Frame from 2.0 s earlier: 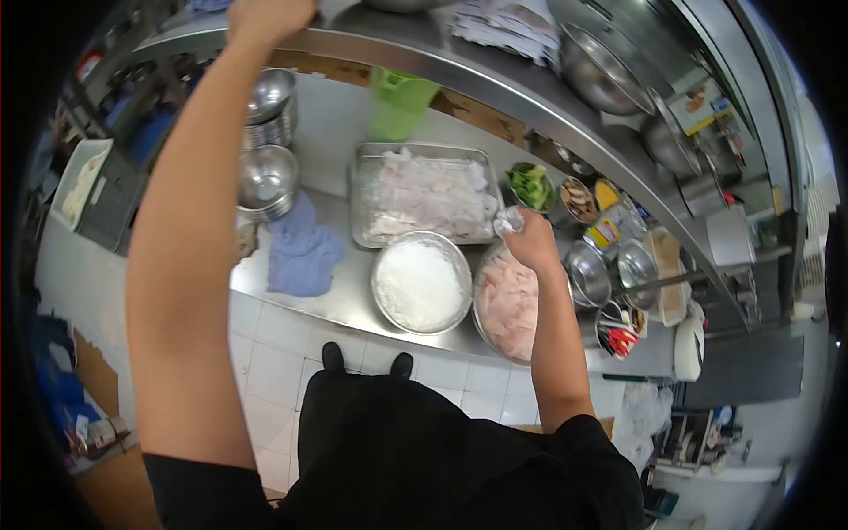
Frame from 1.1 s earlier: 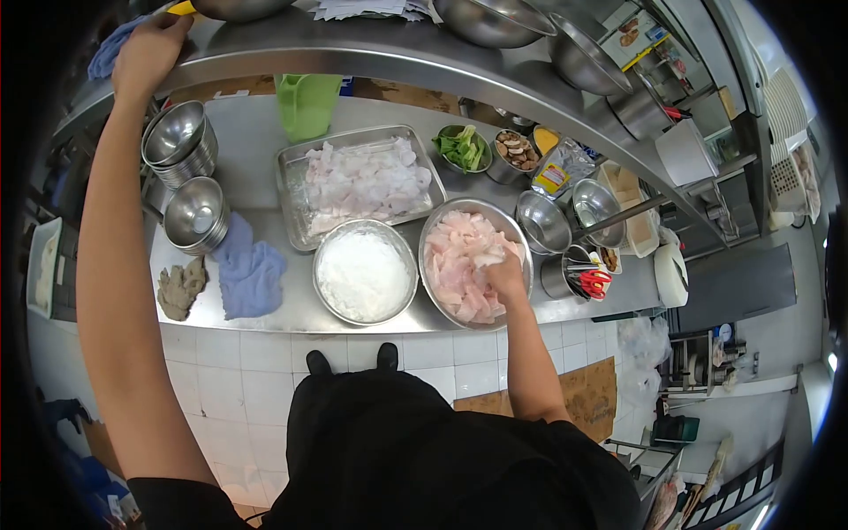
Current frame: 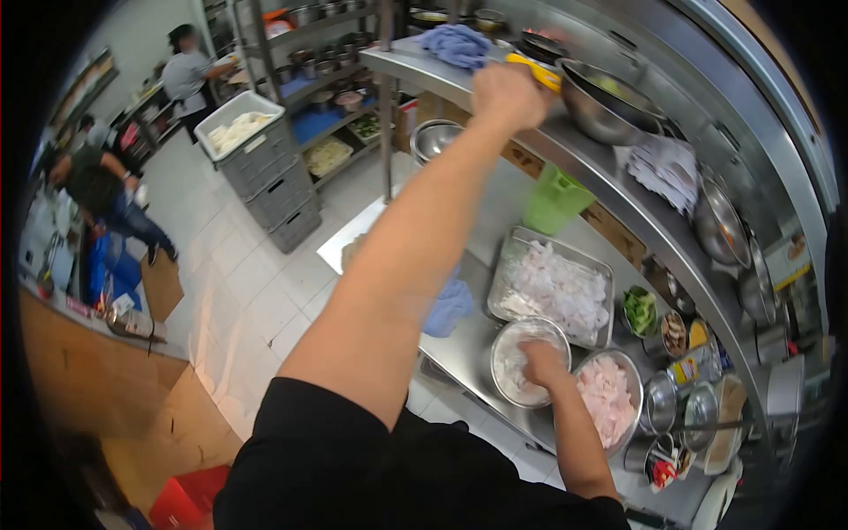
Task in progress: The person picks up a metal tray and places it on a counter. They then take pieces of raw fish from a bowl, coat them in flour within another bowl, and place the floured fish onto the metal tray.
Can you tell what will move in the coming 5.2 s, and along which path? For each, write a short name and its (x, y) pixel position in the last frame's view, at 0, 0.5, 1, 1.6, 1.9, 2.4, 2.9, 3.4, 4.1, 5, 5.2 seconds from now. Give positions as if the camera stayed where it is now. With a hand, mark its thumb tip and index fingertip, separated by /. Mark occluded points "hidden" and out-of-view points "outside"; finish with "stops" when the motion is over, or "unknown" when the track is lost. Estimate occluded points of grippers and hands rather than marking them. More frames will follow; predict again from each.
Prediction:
handful of raw fish slices: (522, 367) (522, 364) (518, 359) (532, 362) (526, 370) (521, 364) (524, 354) (530, 354) (555, 334) hidden hidden
right hand: (526, 364)/(515, 348) (530, 362)/(528, 337) (530, 367)/(523, 345) (536, 362)/(537, 339) (519, 375)/(526, 340) (524, 367)/(521, 343) (539, 366)/(529, 340) (540, 367)/(531, 338) (554, 347)/(554, 323) (635, 380)/(639, 376) (611, 409)/(625, 398)

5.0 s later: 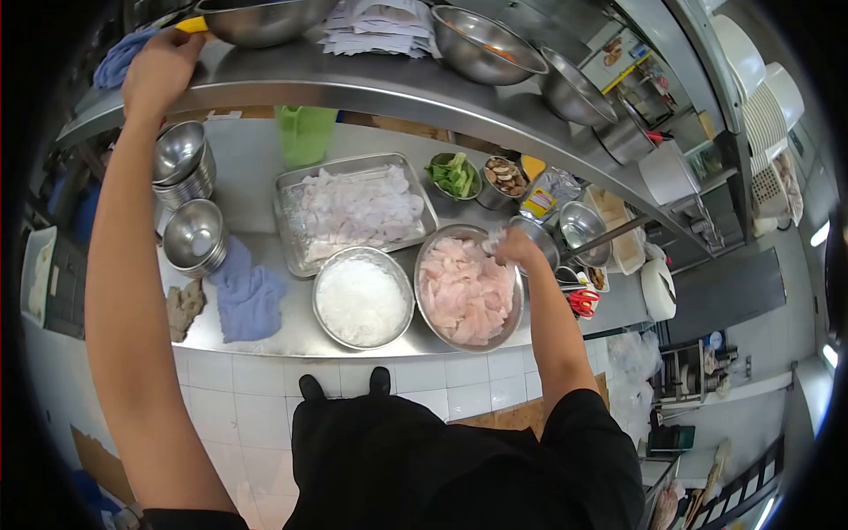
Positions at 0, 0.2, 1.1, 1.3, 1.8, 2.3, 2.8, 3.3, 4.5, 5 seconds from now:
handful of raw fish slices: hidden hidden (379, 285) (359, 307) (353, 295) (365, 307) (353, 295) (354, 287) (349, 303) (351, 290)
right hand: (487, 244)/(489, 237) (482, 283)/(490, 264) (389, 297)/(375, 266) (372, 309)/(352, 289) (352, 309)/(341, 303) (367, 305)/(357, 294) (364, 315)/(338, 290) (379, 283)/(355, 261) (364, 315)/(334, 296) (370, 287)/(351, 263)

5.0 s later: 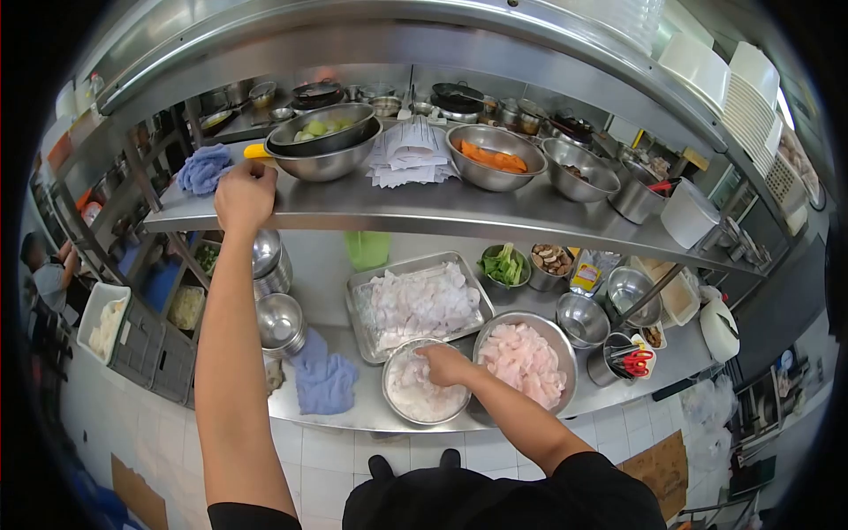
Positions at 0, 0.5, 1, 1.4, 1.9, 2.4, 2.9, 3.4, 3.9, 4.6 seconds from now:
right hand: (433, 370)/(416, 350) (437, 366)/(422, 345) (436, 396)/(410, 378) (431, 378)/(411, 356) (436, 385)/(411, 366) (430, 372)/(415, 357) (433, 391)/(406, 370) (425, 395)/(404, 371) (432, 393)/(406, 370) (434, 379)/(411, 359)

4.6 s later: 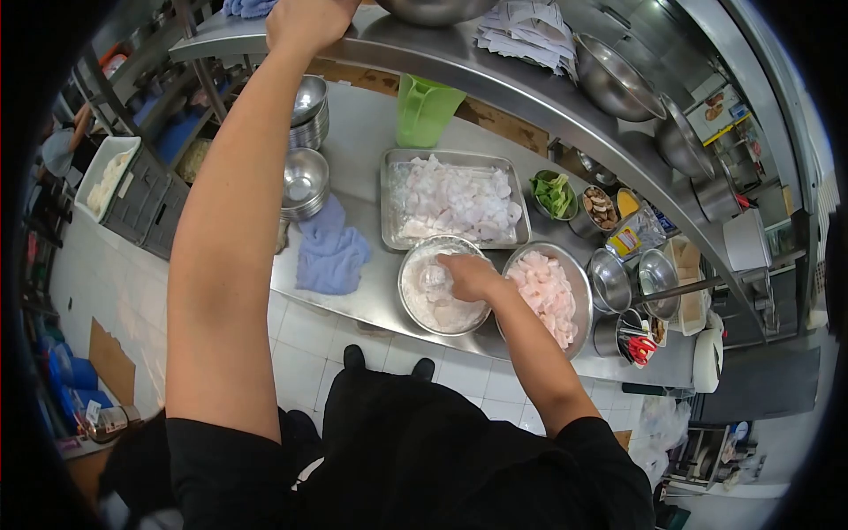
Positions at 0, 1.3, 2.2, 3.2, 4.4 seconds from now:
handful of raw fish slices: (435, 278) (500, 191) hidden hidden hidden
handful of raw fish slices: hidden hidden (530, 300) (434, 285) (435, 285)
right hand: (456, 286)/(437, 256) (500, 189)/(504, 167) (530, 305)/(539, 268) (451, 297)/(445, 275) (436, 296)/(436, 265)

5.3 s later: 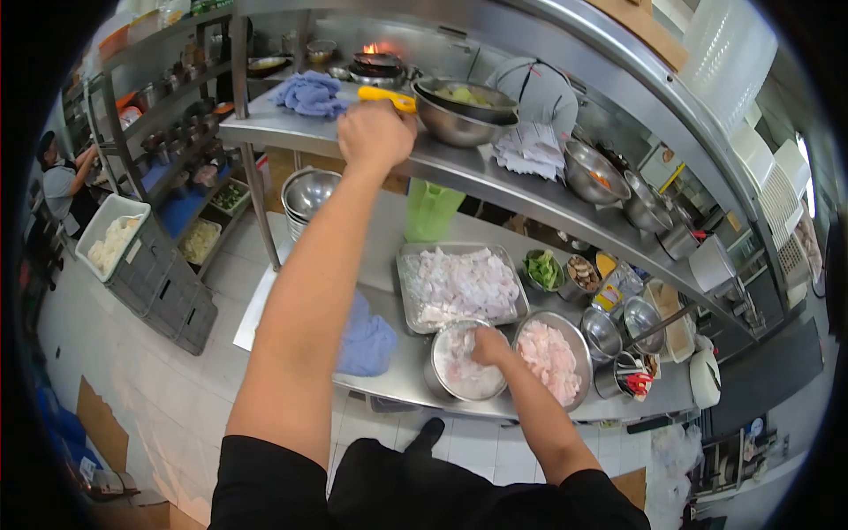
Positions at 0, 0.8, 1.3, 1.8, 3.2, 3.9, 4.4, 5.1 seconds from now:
handful of raw fish slices: (461, 350) (466, 363) (460, 360) (463, 358) (467, 354) (478, 360) (475, 273) (471, 274)
right hand: (473, 351)/(465, 335) (479, 378)/(465, 350) (458, 380)/(450, 351) (464, 377)/(456, 344) (475, 371)/(467, 339) (472, 362)/(473, 339) (466, 275)/(471, 259) (444, 297)/(436, 279)

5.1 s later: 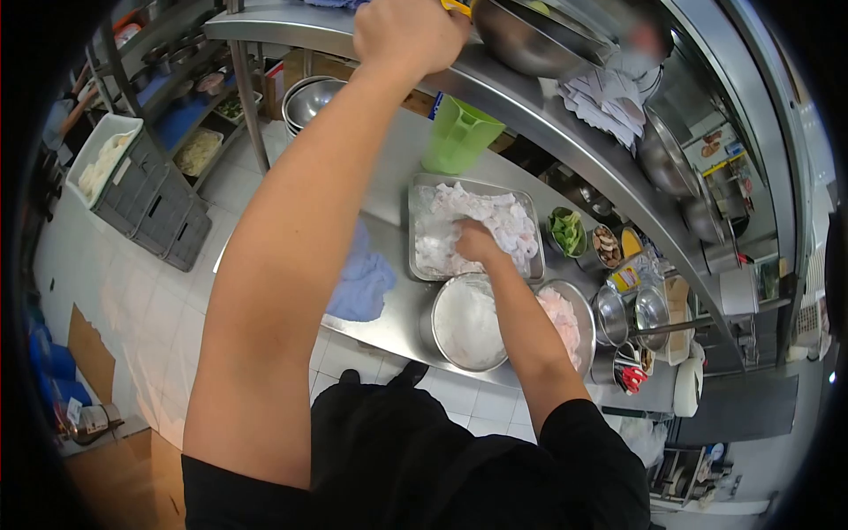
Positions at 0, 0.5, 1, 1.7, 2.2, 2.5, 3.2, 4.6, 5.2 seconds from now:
handful of raw fish slices: hidden hidden (553, 339) (462, 324) (461, 319) (464, 317) (477, 310) (470, 316) (462, 317)
right hand: (457, 243)/(451, 221) (541, 326)/(552, 300) (555, 322)/(563, 313) (468, 336)/(470, 308) (474, 330)/(460, 301) (463, 337)/(456, 303) (495, 318)/(498, 290) (469, 334)/(461, 304) (465, 319)/(467, 301)

